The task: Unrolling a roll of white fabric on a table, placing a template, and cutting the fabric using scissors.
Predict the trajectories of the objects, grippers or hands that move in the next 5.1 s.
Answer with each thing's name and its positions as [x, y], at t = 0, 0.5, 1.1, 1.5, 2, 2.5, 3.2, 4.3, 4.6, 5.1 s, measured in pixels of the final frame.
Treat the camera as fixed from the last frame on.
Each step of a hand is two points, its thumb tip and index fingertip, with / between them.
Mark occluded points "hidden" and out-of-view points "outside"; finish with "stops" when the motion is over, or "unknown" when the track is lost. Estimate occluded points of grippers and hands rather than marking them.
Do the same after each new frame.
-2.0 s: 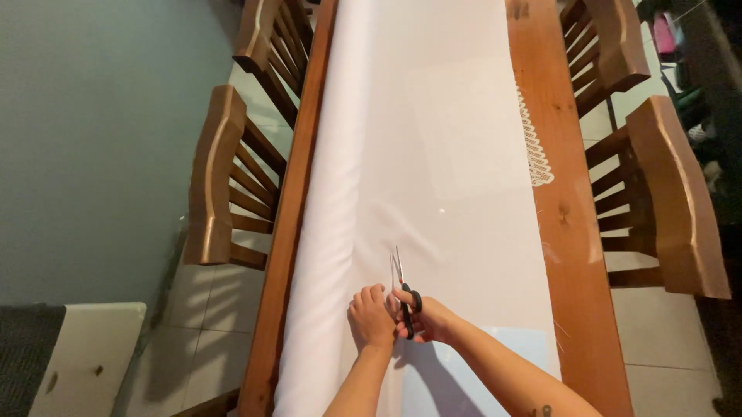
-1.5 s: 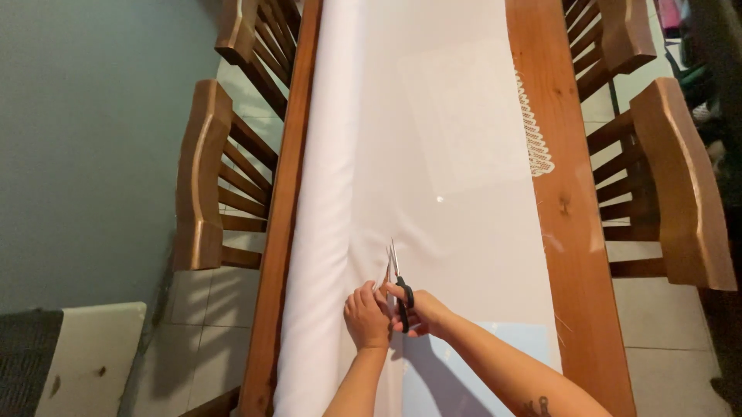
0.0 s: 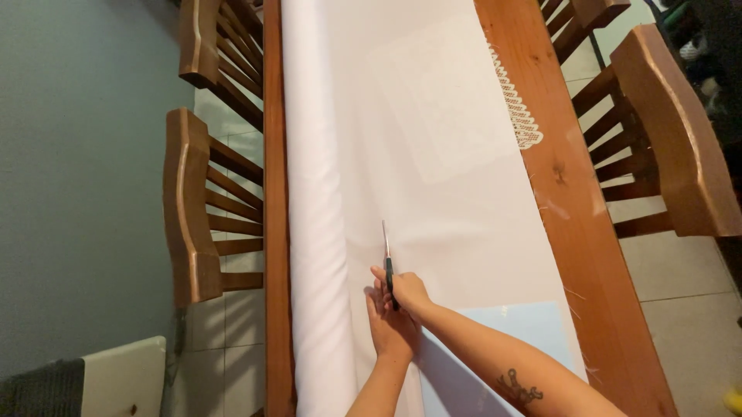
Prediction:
black-handled scissors: [388, 264] [385, 260] [383, 245] [381, 235] [380, 217] [380, 203] [378, 187] [376, 169] [374, 162] [373, 148]
roll of white fabric: [406, 183] [405, 186] [405, 182] [405, 182] [405, 181] [405, 179] [404, 173] [402, 154] [400, 153] [399, 144]
left hand: [412, 309]/[398, 282] [410, 311]/[397, 283] [413, 307]/[391, 281] [411, 306]/[390, 278] [413, 307]/[390, 280] [417, 306]/[392, 281] [414, 309]/[391, 276] [415, 242]/[393, 212] stops
right hand: [371, 269]/[384, 293] [370, 266]/[380, 290] [368, 251]/[383, 278] [363, 239]/[383, 264] [361, 221]/[380, 244] [364, 209]/[380, 232] [361, 190]/[377, 209] [361, 174]/[376, 192] [357, 163]/[371, 186] [358, 151]/[372, 170]

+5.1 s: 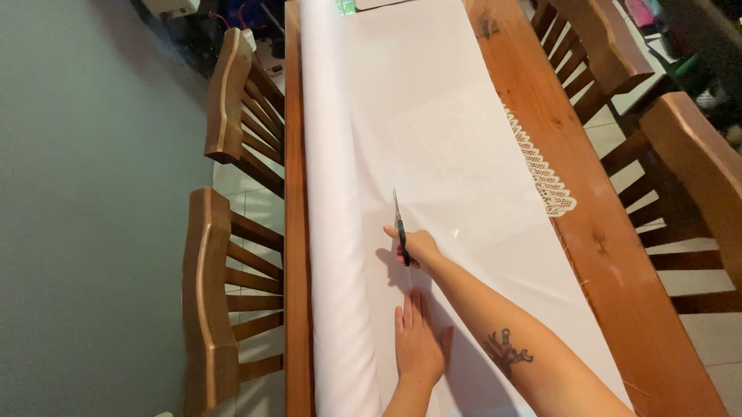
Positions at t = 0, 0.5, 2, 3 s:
black-handled scissors: [400, 226] [397, 211] [394, 171] [387, 151]
roll of white fabric: [425, 218] [426, 208] [395, 228] [388, 228]
right hand: [384, 229]/[399, 249] [383, 216]/[398, 235] [378, 172]/[391, 185] [373, 156]/[387, 169]

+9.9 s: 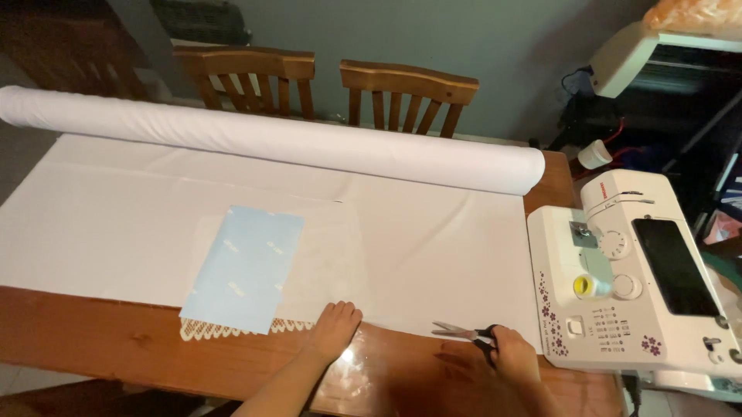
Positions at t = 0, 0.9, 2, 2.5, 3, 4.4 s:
black-handled scissors: [473, 336] [427, 358] [442, 381] [537, 367] hidden [489, 370]
roll of white fabric: [313, 220] [321, 233] [324, 236] [345, 240] [331, 231] [325, 240]
left hand: [341, 324]/[352, 323] [301, 343]/[312, 339] [389, 356]/[390, 353] [536, 377]/[521, 340] [363, 310]/[340, 296] [340, 323]/[312, 304]
right hand: [495, 350]/[492, 338] [449, 371]/[452, 375] [456, 404]/[460, 402] [527, 387]/[549, 391] unknown

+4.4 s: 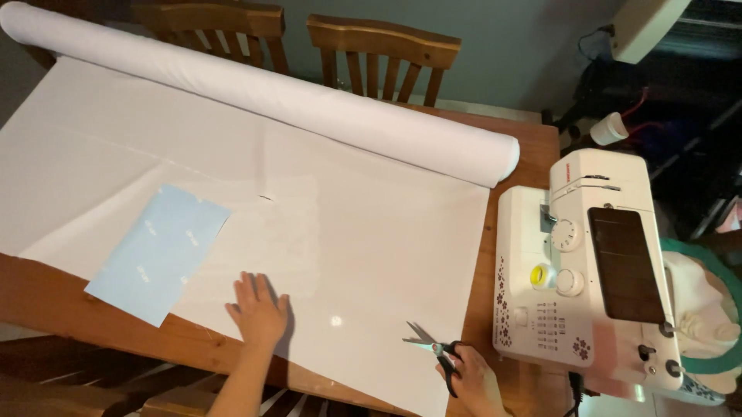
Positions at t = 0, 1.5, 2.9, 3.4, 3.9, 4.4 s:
black-handled scissors: [437, 349] [601, 380] outside [513, 392] [519, 365] [516, 357]
roll of white fabric: [272, 208] hidden [269, 258] [262, 259] [266, 261] [271, 260]
white sewing machine: [586, 272] [591, 257] [595, 251] stops
left hand: [282, 292]/[256, 273] [598, 349]/[532, 278] [476, 386]/[464, 358] [467, 397]/[457, 360] [466, 366]/[463, 352] [462, 327]/[466, 324]
right hand: [439, 366]/[451, 355] [576, 365]/[584, 364] outside/[596, 397] [502, 408]/outside [505, 376]/[533, 388] [507, 373]/[527, 381]

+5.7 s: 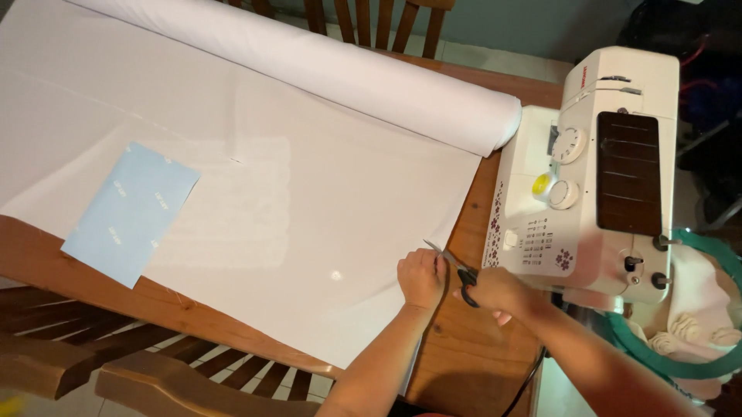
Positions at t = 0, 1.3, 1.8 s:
black-handled scissors: [457, 266] [460, 251] [459, 247]
right hand: [465, 296]/[481, 306] [461, 265]/[478, 271] [456, 259]/[479, 266]

